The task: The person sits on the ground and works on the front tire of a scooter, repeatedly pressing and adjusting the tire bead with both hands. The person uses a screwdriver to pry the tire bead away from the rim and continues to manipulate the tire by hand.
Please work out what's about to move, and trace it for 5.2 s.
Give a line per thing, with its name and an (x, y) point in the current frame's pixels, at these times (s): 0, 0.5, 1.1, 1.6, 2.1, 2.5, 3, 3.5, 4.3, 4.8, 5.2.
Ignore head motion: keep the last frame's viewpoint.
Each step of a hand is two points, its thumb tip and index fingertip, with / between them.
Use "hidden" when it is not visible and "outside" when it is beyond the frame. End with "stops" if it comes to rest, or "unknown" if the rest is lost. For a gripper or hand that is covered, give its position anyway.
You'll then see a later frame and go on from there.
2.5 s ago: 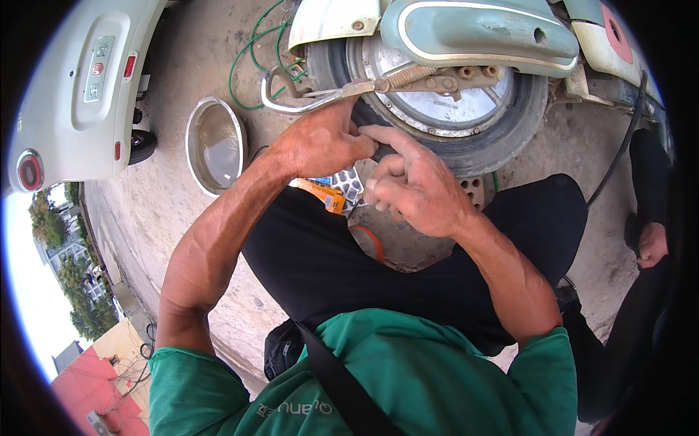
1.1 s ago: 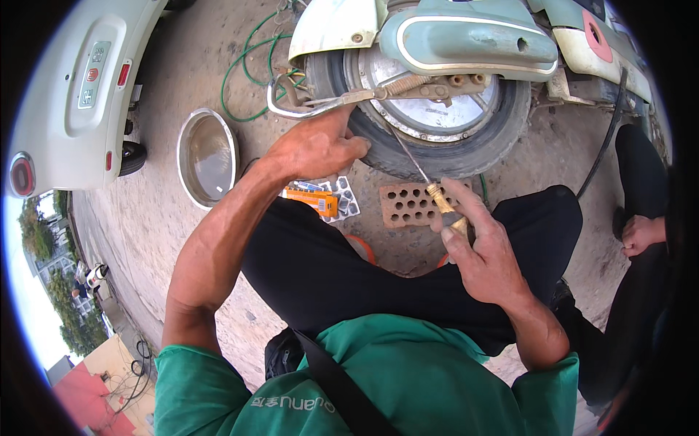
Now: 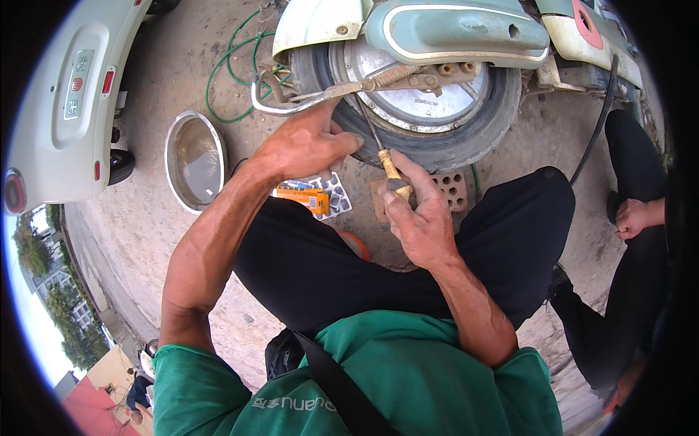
yellow-handled screwdriver: (386, 158) (379, 159) (393, 162) (393, 150) (393, 152) (389, 148) (394, 151) (427, 224) (419, 218) (413, 238) (413, 238)
left hand: (359, 143)/(349, 96) (355, 141)/(346, 93) (355, 131)/(344, 100) (358, 130)/(348, 98) (350, 128)/(344, 99) (366, 126)/(346, 103) (353, 131)/(345, 101) (356, 123)/(354, 120) (374, 120)/(363, 111) (372, 119)/(361, 110) (383, 128)/(368, 121)
right hand: (386, 194)/(391, 162) (375, 195)/(387, 153) (394, 201)/(401, 159) (394, 187)/(399, 143) (396, 189)/(401, 148) (396, 186)/(400, 147) (399, 189)/(403, 146) (444, 249)/(437, 217) (432, 235)/(430, 208) (431, 218)/(427, 186) (433, 178)/(432, 137)

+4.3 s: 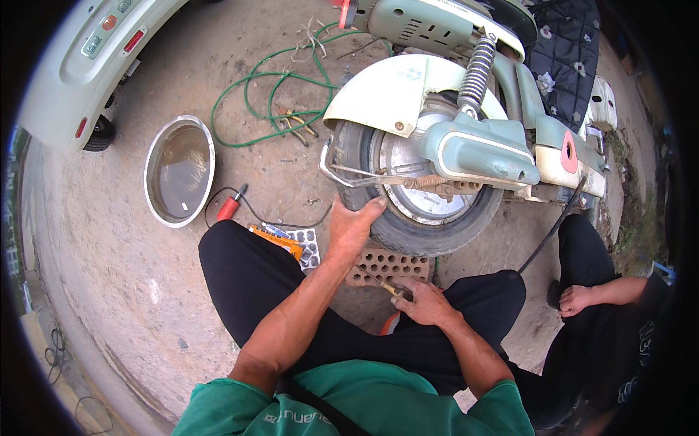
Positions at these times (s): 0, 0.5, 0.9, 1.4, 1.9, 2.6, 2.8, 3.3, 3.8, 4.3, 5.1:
yellow-handled screwdriver: (387, 287) (378, 303) (378, 303) (378, 303) (366, 304) (474, 269) (472, 235) (460, 222) (460, 218) (457, 222) (448, 264)
left hand: (380, 199)/(368, 187) (380, 199)/(367, 185) (388, 209)/(371, 197) (388, 210)/(375, 199) (384, 208)/(372, 197) (385, 215)/(372, 200) (386, 214)/(371, 199) (385, 218)/(368, 204) (379, 217)/(370, 207) (384, 215)/(372, 205) (382, 220)/(376, 203)
right hand: (396, 303)/(396, 280) (405, 289)/(407, 263) (415, 257)/(423, 225) (419, 263)/(423, 243) (380, 309)/(378, 307) (497, 276)/(492, 264) (497, 248)/(496, 233) (480, 233)/(481, 215) (479, 228)/(480, 207) (476, 232)/(477, 210) (454, 305)/(461, 272)

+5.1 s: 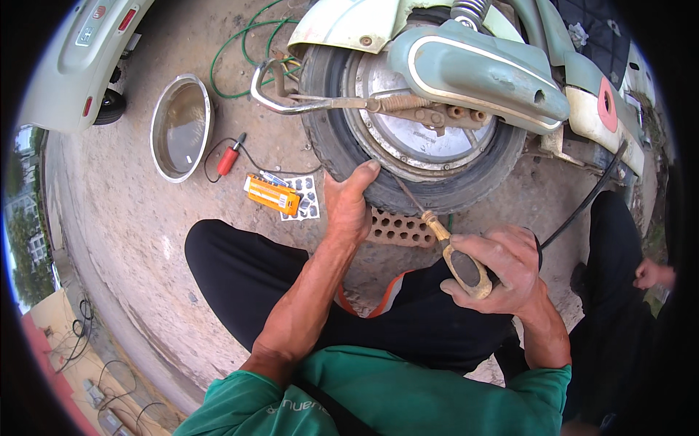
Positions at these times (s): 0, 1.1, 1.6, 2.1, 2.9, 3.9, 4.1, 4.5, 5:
yellow-handled screwdriver: (434, 222) (395, 234) hidden hidden (346, 257) stops
left hand: (370, 163)/(368, 144) (381, 165)/(366, 141) (388, 165)/(369, 136) (386, 167)/(374, 139) (349, 110)/(344, 101) (343, 102)/(354, 93) (342, 102)/(352, 94) (344, 111)/(355, 101) (342, 105)/(357, 99)
right hand: (448, 279)/(456, 237) (424, 216)/(418, 221) (517, 169)/(488, 179) (514, 169)/(486, 175) (459, 171)/(444, 157) (459, 169)/(446, 151) (462, 164)/(448, 148) (465, 171)/(451, 153) (460, 171)/(449, 150)

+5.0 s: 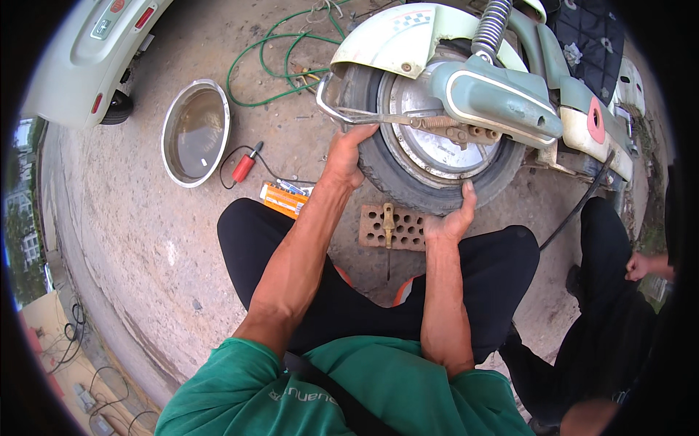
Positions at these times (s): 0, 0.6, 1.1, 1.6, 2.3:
left hand: (370, 119)/(381, 114) (395, 167)/(394, 152) (389, 160)/(394, 148) (390, 163)/(393, 150) (391, 166)/(390, 152)
right hand: (470, 181)/(458, 163) (496, 162)/(479, 155) (498, 159)/(484, 152) (466, 180)/(455, 173) (462, 186)/(452, 173)

